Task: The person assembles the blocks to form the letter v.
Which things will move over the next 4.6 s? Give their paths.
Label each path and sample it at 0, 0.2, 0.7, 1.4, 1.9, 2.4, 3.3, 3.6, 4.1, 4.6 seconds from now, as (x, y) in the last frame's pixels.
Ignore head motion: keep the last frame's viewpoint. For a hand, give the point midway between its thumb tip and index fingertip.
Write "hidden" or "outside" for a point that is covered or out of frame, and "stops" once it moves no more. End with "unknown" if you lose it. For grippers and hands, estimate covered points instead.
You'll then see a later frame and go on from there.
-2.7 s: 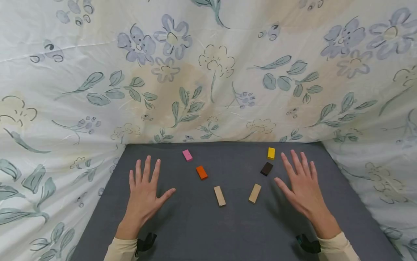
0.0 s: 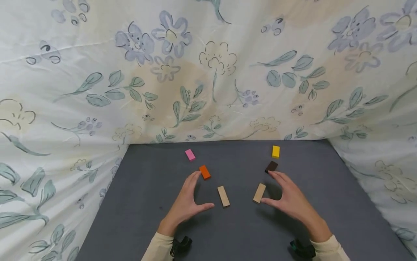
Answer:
long light wooden block: (259, 193) (259, 193) (259, 193) (259, 193) (259, 193) (260, 192) (250, 196) (246, 197) (241, 198) (241, 198)
left hand: (209, 188) (209, 190) (215, 191) (222, 196) (225, 197) (225, 196) (226, 196) stops
right hand: (268, 186) (266, 187) (265, 189) (262, 192) (261, 194) (261, 193) (252, 197) (248, 199) (243, 200) (242, 201)

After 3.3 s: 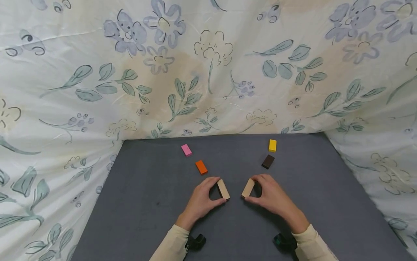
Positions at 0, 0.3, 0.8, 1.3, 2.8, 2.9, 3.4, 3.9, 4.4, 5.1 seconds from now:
long light wooden block: (248, 188) (244, 189) (239, 190) stops
left hand: (224, 190) (226, 189) (227, 190) (227, 192) (237, 203) (237, 205) (238, 209) (239, 210) stops
right hand: (250, 190) (246, 191) (241, 193) (240, 193) (241, 193) (241, 195) (241, 193) (241, 193) (242, 193) (264, 165)

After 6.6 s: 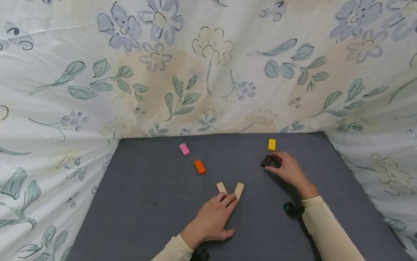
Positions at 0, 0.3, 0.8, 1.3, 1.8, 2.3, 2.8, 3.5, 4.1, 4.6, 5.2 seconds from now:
dark brown block: (267, 161) (267, 161) (267, 161) (266, 162) (264, 162) (261, 166) (259, 166) (255, 169) (253, 168) (251, 169) (248, 171)
right hand: (271, 162) (272, 162) (271, 162) (270, 163) (268, 163) (265, 166) (263, 167) (259, 170) (257, 169) (254, 170) (251, 172)

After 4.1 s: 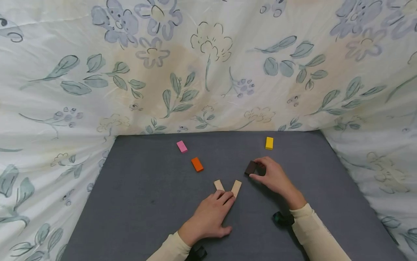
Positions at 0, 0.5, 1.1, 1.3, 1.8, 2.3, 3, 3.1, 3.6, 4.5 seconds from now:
dark brown block: (251, 168) (248, 169) (245, 171) (244, 173) (243, 174) (242, 171) (241, 175) stops
right hand: (255, 169) (252, 170) (249, 172) (247, 173) (246, 175) (245, 173) (245, 177) (245, 177) (246, 177) (250, 170)

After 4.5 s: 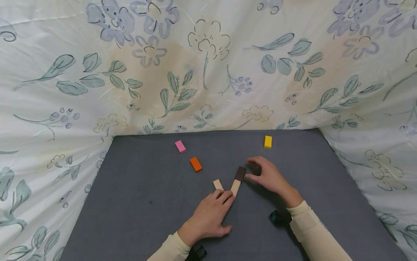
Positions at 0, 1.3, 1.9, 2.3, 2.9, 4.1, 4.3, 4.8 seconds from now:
right hand: (248, 169) (269, 145) (272, 140) stops

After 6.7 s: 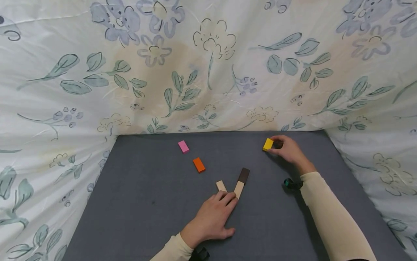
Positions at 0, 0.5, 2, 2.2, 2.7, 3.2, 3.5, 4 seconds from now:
yellow block: (268, 144) (266, 144) (260, 148) (259, 148) (258, 149) (257, 150) (256, 149) (254, 152)
right hand: (272, 145) (269, 144) (264, 149) (263, 149) (262, 149) (260, 150) stops

